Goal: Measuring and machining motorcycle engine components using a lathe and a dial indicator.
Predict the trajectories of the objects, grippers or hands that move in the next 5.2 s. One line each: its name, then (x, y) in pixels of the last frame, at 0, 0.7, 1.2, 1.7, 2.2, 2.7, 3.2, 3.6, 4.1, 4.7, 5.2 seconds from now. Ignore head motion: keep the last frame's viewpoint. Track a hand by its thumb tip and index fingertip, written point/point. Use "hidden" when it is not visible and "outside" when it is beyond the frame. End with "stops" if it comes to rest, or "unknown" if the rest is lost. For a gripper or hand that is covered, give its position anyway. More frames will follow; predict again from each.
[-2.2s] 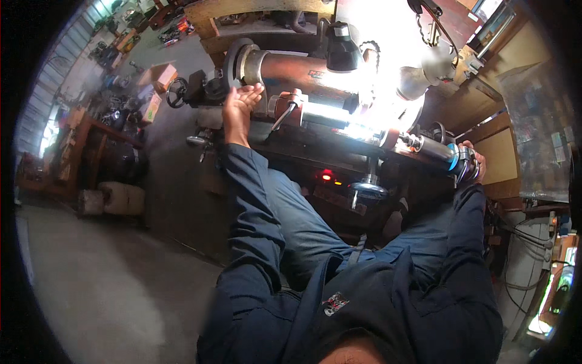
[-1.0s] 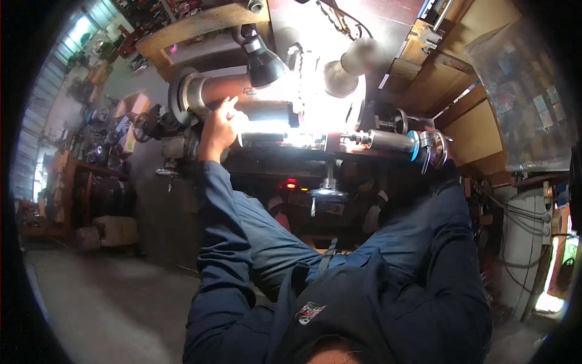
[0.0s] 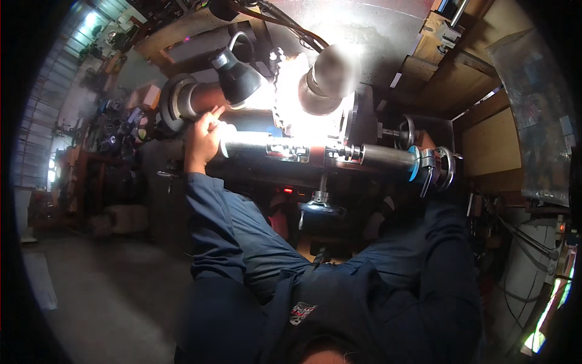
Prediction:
grey cloth rag: hidden hidden hidden hidden hidden hidden hidden hidden hidden (353, 153) (354, 169)
left hand: (220, 123)/(221, 120) (223, 120)/(218, 124) (223, 118)/(219, 122) (237, 163)/(248, 165) (238, 159)/(248, 163) (241, 164)/(244, 163) (213, 125)/(206, 123) (203, 119)/(201, 119) (203, 142)/(201, 134) (341, 251)/(340, 248) (309, 239)/(306, 235)
right hand: (409, 139)/(408, 142) (407, 135)/(405, 130) (451, 135)/(444, 134) (260, 174)/(254, 178) (251, 166)/(248, 166) (252, 169)/(251, 168) (253, 195)/(251, 201) (462, 267)/(460, 263) (460, 326)/(456, 332) (338, 184)/(344, 167) (346, 197)/(340, 182)

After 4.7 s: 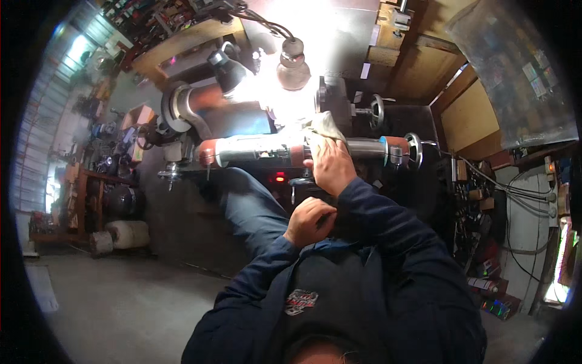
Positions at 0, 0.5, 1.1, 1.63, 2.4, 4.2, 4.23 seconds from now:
grey cloth rag: (325, 126) (327, 137) (325, 124) (316, 163) (329, 124) stops
left hand: (329, 215)/(328, 211) (300, 212)/(296, 208) (328, 137)/(329, 132) (314, 163)/(312, 156) (319, 125)/(321, 116) (309, 111)/(323, 106) (309, 111)/(323, 106)
right hand: (317, 154)/(319, 138) (325, 163)/(317, 149) (333, 107)/(329, 97) (326, 152)/(321, 146) (331, 77)/(320, 91) (325, 87)/(321, 97) (325, 81)/(319, 104)

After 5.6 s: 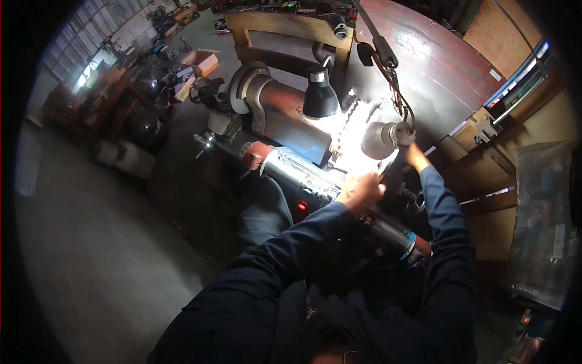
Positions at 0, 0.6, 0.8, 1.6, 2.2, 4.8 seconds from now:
left hand: (386, 181)/(377, 179) (385, 185)/(380, 181) (383, 185)/(377, 183) (385, 184)/(381, 181) (325, 281)/(330, 275) unknown
right hand: (401, 143)/(394, 130) (406, 141)/(402, 128) (408, 143)/(399, 132) (407, 138)/(402, 129) (383, 189)/(375, 184) (370, 219)/(383, 207)

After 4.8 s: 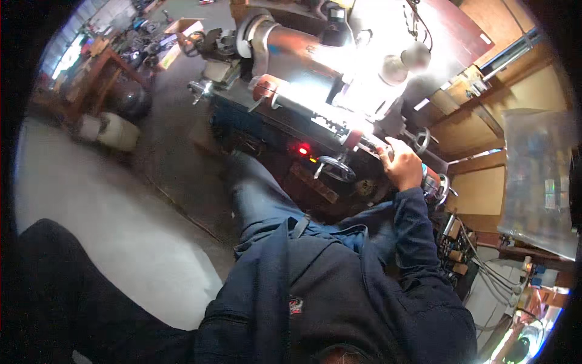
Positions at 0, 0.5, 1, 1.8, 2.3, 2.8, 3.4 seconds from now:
right hand: (380, 148)/(390, 139) (381, 150)/(391, 138) (380, 157)/(390, 151) (282, 180)/(290, 174) (233, 98)/(244, 91) (178, 122)/(183, 120) (200, 46)/(204, 46)

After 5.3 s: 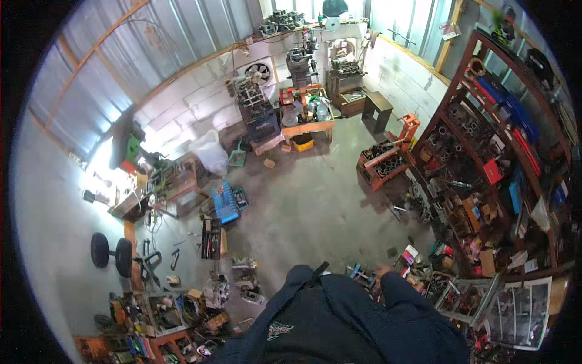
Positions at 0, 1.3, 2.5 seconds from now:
dial indicator with metal mount: hidden (336, 104) (359, 132)
left hand: (299, 275)/(298, 277) (310, 60)/(300, 63) (325, 129)/(319, 131)
right hand: (374, 276)/(375, 273) (336, 108)/(335, 110) (360, 121)/(358, 132)

